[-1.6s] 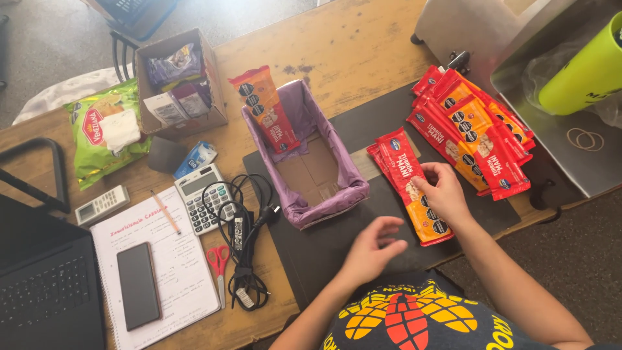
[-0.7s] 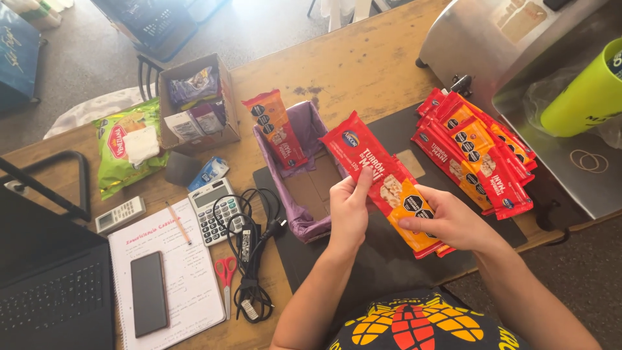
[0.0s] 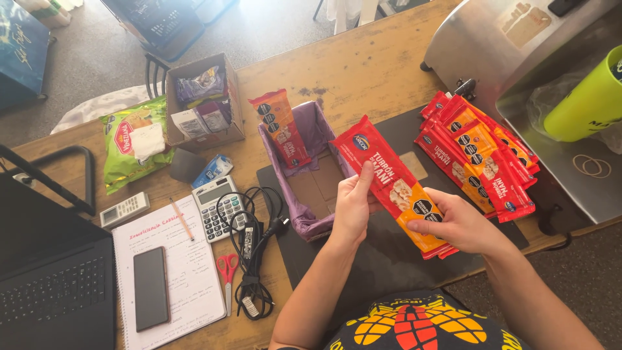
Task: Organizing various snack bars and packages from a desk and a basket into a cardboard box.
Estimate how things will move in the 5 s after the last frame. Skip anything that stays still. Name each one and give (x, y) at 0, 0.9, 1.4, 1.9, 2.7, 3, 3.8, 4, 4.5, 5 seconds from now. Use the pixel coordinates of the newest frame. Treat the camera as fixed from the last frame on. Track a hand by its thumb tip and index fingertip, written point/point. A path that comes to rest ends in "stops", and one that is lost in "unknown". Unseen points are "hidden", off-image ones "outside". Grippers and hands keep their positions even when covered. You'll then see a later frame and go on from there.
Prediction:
red and orange nougat bar: (282, 130) (282, 130) (282, 130) (283, 136) (296, 28) (293, 89) (292, 124) (293, 132) (283, 129) (283, 134)
red and orange nougat bar: (394, 187) (365, 150) (288, 141) (273, 134) (280, 41) (271, 110) (283, 128) (286, 135) (279, 131) (277, 135)
left hand: (370, 159)/(389, 174) (314, 173)/(309, 161) (260, 203)/(254, 195) (270, 199)/(269, 192) (291, 109)/(268, 86) (278, 85)/(244, 77) (307, 119)/(281, 97) (304, 118)/(277, 97) (285, 115)/(260, 94) (281, 105)/(271, 97)
right hand: (402, 227)/(404, 218) (426, 144)/(431, 124) (292, 119)/(283, 108) (278, 114)/(267, 99) (335, 47)/(353, 16) (317, 140)/(315, 130) (287, 138)/(281, 106) (279, 140)/(276, 112) (288, 150)/(295, 117) (285, 134)/(285, 102)

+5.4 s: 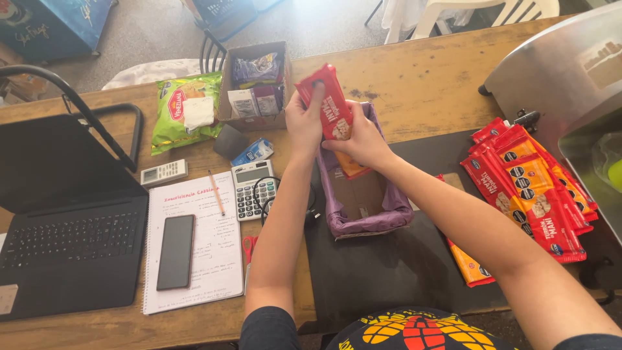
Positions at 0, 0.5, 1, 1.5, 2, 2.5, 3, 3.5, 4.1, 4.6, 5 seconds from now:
red and orange nougat bar: (333, 122) (360, 149) (365, 142) (333, 123) (328, 122) (333, 125) (334, 130) (334, 130) hidden hidden hidden
red and orange nougat bar: (335, 122) (368, 139) (375, 137) (333, 123) (329, 123) (334, 125) (334, 131) (334, 131) hidden hidden hidden
red and orange nougat bar: (465, 258) (465, 258) (465, 258) (465, 258) (465, 258) (454, 224) (439, 201) (352, 121) (334, 135) stops
red and orange nougat bar: (540, 206) (540, 206) (540, 206) (540, 206) (540, 206) (540, 206) (540, 206) (540, 206) (540, 206) (546, 191) (545, 203)
left hand: (324, 84)/(325, 89) (340, 96)/(349, 90) (344, 93)/(366, 94) (346, 110)/(333, 94) (337, 113)/(323, 103) (338, 121)/(316, 100) (431, 199)/(420, 176) (332, 180)/(318, 165) (344, 197)/(323, 177) (449, 248)/(450, 230) (480, 262)/(485, 243)
right hand: (322, 147)/(338, 109) (362, 161)/(351, 139) (353, 165)/(357, 133) (326, 142)/(342, 115) (365, 131)/(380, 103) (439, 228)/(467, 201) (418, 216)/(443, 172) (337, 133)/(366, 101) (336, 157)/(364, 119) (535, 183)/(561, 168) (545, 230)/(600, 221)

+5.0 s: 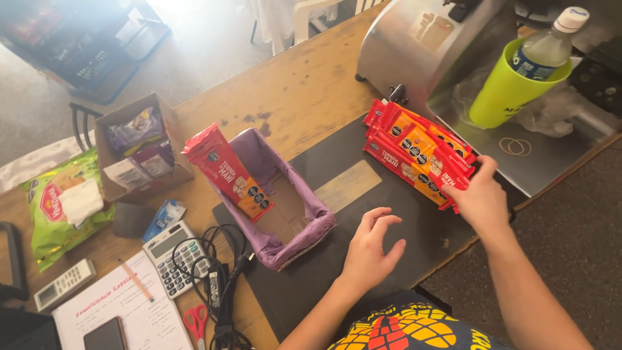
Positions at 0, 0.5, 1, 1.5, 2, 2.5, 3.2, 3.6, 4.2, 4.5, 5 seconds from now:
red and orange nougat bar: (435, 163) (411, 187) (377, 184) (359, 180) (265, 186) (237, 200) (275, 217) (249, 169) (262, 156) stops
left hand: (401, 242)/(399, 223) (377, 167)/(387, 177) (350, 151)/(365, 161) (314, 166)/(328, 168) (244, 227)/(214, 214) (260, 231)/(233, 217) (266, 236)/(238, 220) (278, 239)/(273, 223) (280, 242)/(277, 225) (274, 243)/(271, 227) (281, 240)/(275, 222)
right hand: (444, 187)/(478, 162) (436, 208)/(446, 191) (400, 210)/(402, 194) (393, 195)/(402, 178) (277, 164)/(268, 152) (233, 181)/(220, 175) (283, 192)/(272, 188) (251, 144)/(244, 142) (260, 151)/(254, 129) (387, 139)/(387, 128) (430, 168)/(434, 155)

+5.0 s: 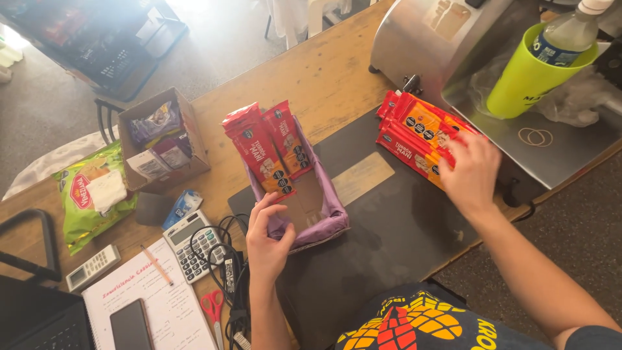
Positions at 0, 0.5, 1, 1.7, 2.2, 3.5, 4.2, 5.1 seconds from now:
red and orange nougat bar: (437, 134) (435, 135) (359, 199) (334, 213) (313, 183) (287, 142) stops
red and orange nougat bar: hidden hidden (431, 129) (431, 129) (431, 129) (431, 129) (437, 125) (357, 193)
left hand: (292, 227)/(287, 210) (289, 222)/(287, 214) (346, 207)/(337, 189) (305, 195)/(322, 196) (255, 213)/(259, 196) (275, 240)/(258, 222) (349, 249)/(345, 232) (339, 196)/(336, 178)
right hand: (444, 158)/(448, 144) (454, 151)/(462, 142) (377, 214)/(373, 196) (370, 246)/(363, 219) (360, 174)/(359, 160) (386, 86)/(384, 71) (459, 151)/(472, 142) (386, 207)/(384, 207)

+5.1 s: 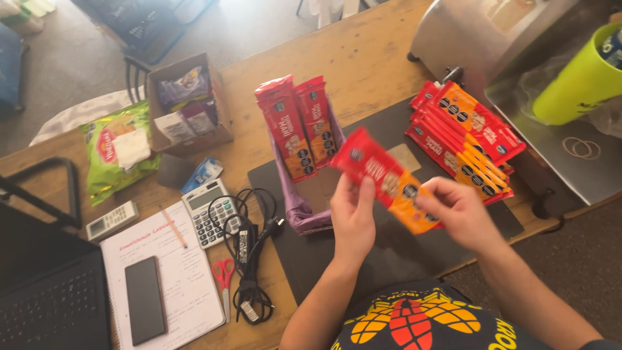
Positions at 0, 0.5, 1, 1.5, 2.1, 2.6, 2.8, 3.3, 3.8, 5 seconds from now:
red and orange nougat bar: (388, 182) (383, 199) (386, 210) (373, 200) (319, 121) stops
red and orange nougat bar: (479, 122) (479, 122) (479, 122) (479, 122) (479, 122) (479, 122) (479, 122) (475, 118) (462, 104) (334, 201)
left hand: (370, 182)/(368, 163) (363, 178)/(379, 184) (359, 185)/(379, 189) (340, 178)/(361, 175) (302, 159)/(270, 134) (306, 185)/(289, 158) (299, 190)/(284, 164) (267, 226)/(262, 208) (272, 228)/(269, 213) (284, 187)/(311, 189)
right hand: (415, 201)/(412, 200) (395, 235)/(393, 217) (392, 230)/(389, 215) (389, 230)/(382, 212) (327, 96)/(327, 91) (323, 104)/(320, 90) (339, 101)/(335, 86) (475, 117)/(485, 102) (466, 109)/(472, 114) (365, 221)/(364, 205)

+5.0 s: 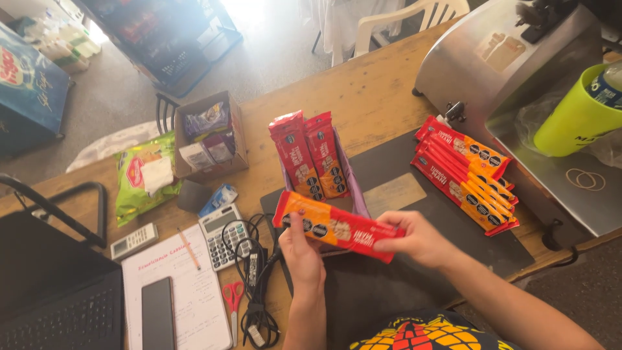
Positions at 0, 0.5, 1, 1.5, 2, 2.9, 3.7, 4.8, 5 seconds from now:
red and orange nougat bar: (339, 227) (361, 207) (346, 157) (324, 169) stops
red and orange nougat bar: (466, 149) (466, 149) (466, 149) (466, 149) (466, 149) (444, 121) (357, 232) (367, 231) (363, 235)
left hand: (293, 213)/(318, 216) (309, 214)/(323, 210) (300, 234)/(277, 217) (319, 234)/(304, 220) (322, 235)/(308, 221) (348, 239)/(338, 224) (340, 203)/(352, 216) (371, 218)/(367, 225) (360, 225)/(358, 227)
right hand: (370, 249)/(369, 233) (396, 194)/(399, 178) (366, 124)/(363, 108) (331, 147)/(319, 135) (394, 138)/(393, 120) (449, 128)/(458, 131) (365, 259)/(362, 248) (374, 256)/(374, 252) (378, 265)/(376, 250)

